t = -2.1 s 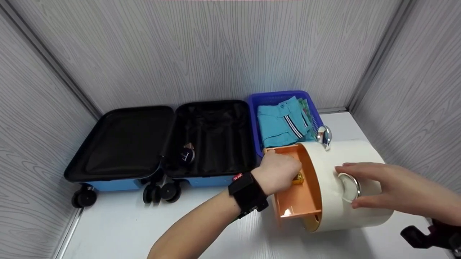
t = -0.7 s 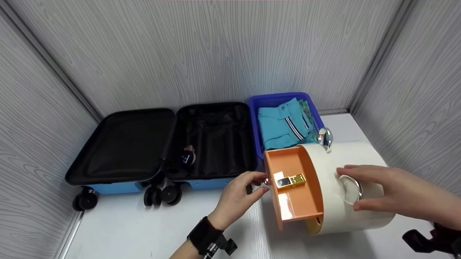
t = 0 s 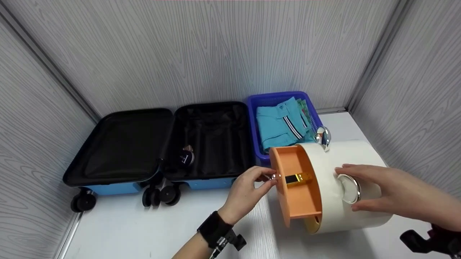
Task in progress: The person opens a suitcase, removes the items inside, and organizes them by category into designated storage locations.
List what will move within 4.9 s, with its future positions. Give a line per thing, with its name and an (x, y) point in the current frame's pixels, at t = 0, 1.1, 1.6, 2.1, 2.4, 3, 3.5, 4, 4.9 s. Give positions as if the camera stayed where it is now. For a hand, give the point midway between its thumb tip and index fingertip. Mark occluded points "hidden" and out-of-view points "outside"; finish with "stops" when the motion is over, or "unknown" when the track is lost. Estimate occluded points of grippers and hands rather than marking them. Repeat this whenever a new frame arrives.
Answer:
orange drawer: (294, 183) (307, 180) stops
yellow drawer: (311, 224) (311, 224) (311, 224) (303, 197) (303, 197) (295, 191) (286, 190) stops
left hand: (274, 174) (301, 171) (293, 180) (295, 183) (294, 183) (279, 185) (261, 187) (255, 186) (192, 146)

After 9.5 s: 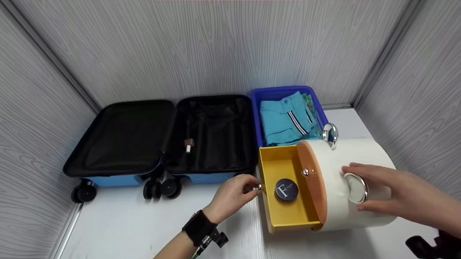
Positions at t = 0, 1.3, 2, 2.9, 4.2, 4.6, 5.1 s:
yellow drawer: (287, 187) (303, 191) stops
gray-green drawer: hidden hidden (299, 198) (299, 198) (283, 196) stops
left hand: (258, 185) (294, 182) (291, 189) (292, 190) (260, 190) (228, 157) (189, 134)

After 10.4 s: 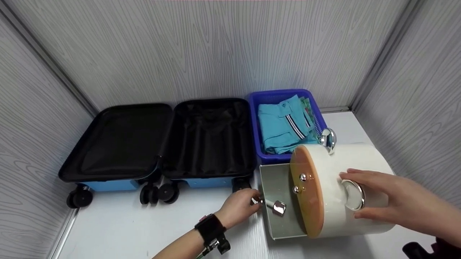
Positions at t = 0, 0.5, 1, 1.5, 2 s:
gray-green drawer: (281, 201) (282, 201) (287, 201) (291, 201) (294, 202)
left hand: (258, 198) (262, 200) (272, 198) (280, 197) (285, 196)

